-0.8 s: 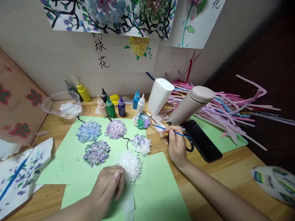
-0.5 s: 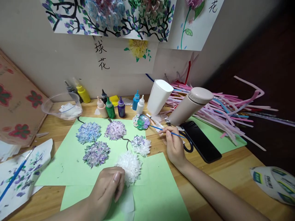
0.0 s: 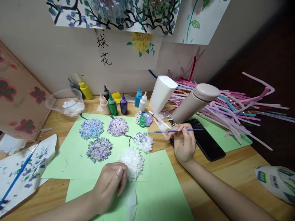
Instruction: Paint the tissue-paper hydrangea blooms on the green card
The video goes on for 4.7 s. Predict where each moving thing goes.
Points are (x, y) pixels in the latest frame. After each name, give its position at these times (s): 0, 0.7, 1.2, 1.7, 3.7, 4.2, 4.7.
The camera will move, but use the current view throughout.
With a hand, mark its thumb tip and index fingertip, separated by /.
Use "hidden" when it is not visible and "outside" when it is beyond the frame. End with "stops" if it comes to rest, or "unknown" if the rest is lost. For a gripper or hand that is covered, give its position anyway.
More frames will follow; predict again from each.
thin blue paintbrush: (176, 131) (174, 138) (173, 139) (180, 137) (170, 128) (172, 130) (173, 130)
translucent white tissue scrap: (130, 198) (130, 198) (130, 198) (130, 198) (130, 198) (130, 198) (104, 162)
right hand: (184, 129)/(179, 132) (179, 134)/(175, 138) (179, 136)/(174, 140) (184, 135)/(179, 137) (175, 128)/(167, 132) (176, 129)/(169, 133) (177, 130)/(170, 133)

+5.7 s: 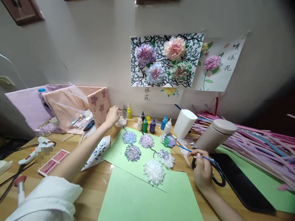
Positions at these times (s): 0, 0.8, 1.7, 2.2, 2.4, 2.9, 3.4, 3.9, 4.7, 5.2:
thin blue paintbrush: (195, 154) (192, 148) (196, 149) (191, 148) (188, 148) (186, 147) (185, 147) (195, 152) (178, 167) (177, 168)
right hand: (199, 154)/(191, 154) (195, 148)/(188, 150) (201, 154)/(190, 149) (192, 149)/(184, 146) (189, 149)/(181, 147) (187, 149)/(179, 146) (187, 149)/(178, 145) (197, 154)/(187, 152) (180, 171)/(172, 170) (178, 171)/(171, 170)

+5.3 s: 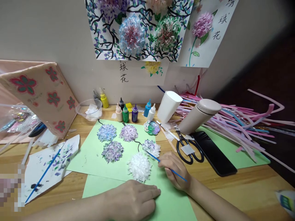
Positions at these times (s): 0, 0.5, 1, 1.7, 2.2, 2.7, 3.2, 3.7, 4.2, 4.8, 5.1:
thin blue paintbrush: (164, 165) (166, 162) (167, 158) (170, 154) (174, 147) (168, 153) (167, 155) (166, 156) (167, 155) (172, 156) (173, 159)
left hand: (153, 207)/(151, 206) (153, 207)/(152, 207) (153, 206)/(151, 207) (153, 206)/(152, 208) (152, 201)/(157, 201) (140, 143)/(137, 144) (138, 141)/(137, 141) (137, 138)/(136, 142) (138, 139)/(136, 143) (94, 112)/(94, 114) (86, 106)/(84, 108)
right hand: (166, 168)/(158, 167) (169, 168)/(160, 167) (169, 160)/(160, 159) (173, 155)/(165, 155) (177, 149)/(169, 144) (176, 159)/(163, 150) (176, 162)/(163, 154) (176, 163)/(164, 154) (175, 163)/(162, 154) (178, 162)/(167, 153) (179, 163)/(167, 155)

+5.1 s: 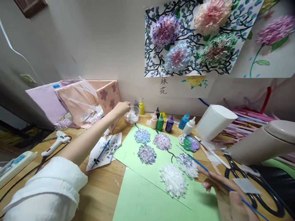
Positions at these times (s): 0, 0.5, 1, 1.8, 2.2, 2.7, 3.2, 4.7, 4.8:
thin blue paintbrush: (221, 183) (243, 160) (208, 134) (208, 132) (206, 134) (208, 133) (209, 136) (211, 135) (214, 134)
left hand: (130, 110)/(128, 111) (143, 123)/(141, 126) (175, 183)/(175, 197) (167, 176)/(167, 188) stops
right hand: (231, 190)/(212, 175) (268, 171)/(236, 160) (212, 129)/(206, 137) (210, 130)/(202, 136) (205, 131)/(198, 138) (209, 131)/(201, 137) (213, 130)/(207, 138) (214, 128)/(209, 135) (215, 127)/(211, 135)

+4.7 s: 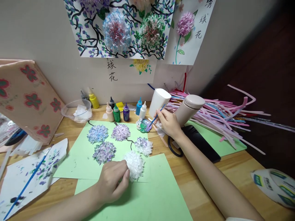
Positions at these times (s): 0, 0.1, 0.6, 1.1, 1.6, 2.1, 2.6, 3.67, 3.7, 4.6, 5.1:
thin blue paintbrush: (156, 117) (158, 115) (156, 115) (169, 119) (163, 158) (156, 164) (156, 163) (160, 159) (160, 160) (158, 156) (164, 155)
left hand: (125, 170)/(123, 184) (125, 170)/(123, 184) (125, 170)/(123, 185) (125, 167)/(121, 182) (125, 164)/(119, 180) (125, 166)/(119, 181) (126, 166)/(119, 179) (126, 165)/(119, 179) (126, 166)/(119, 179) (126, 166)/(120, 180) (126, 166)/(120, 181)
right hand: (157, 110)/(155, 117) (158, 109)/(156, 117) (157, 110)/(155, 116) (170, 117)/(165, 121) (163, 160)/(158, 160) (155, 163)/(148, 164) (155, 162)/(149, 163) (159, 161)/(154, 160) (159, 160)/(154, 160) (158, 157)/(152, 158) (162, 156)/(157, 156)

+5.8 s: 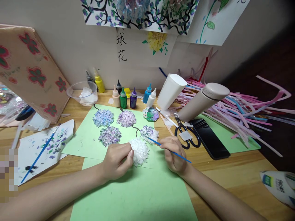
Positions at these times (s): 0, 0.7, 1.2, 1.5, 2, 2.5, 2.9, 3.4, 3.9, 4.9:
thin blue paintbrush: (167, 149) (175, 125) (172, 123) (174, 124) (184, 125) (184, 138) (183, 140) (179, 140) (178, 138) (175, 123)
right hand: (164, 149)/(159, 148) (175, 125)/(170, 123) (174, 125)/(167, 123) (174, 125)/(168, 123) (187, 126)/(180, 124) (185, 137)/(179, 138) (185, 139)/(178, 140) (181, 140)/(175, 140) (181, 138)/(175, 138) (176, 125)/(169, 123)

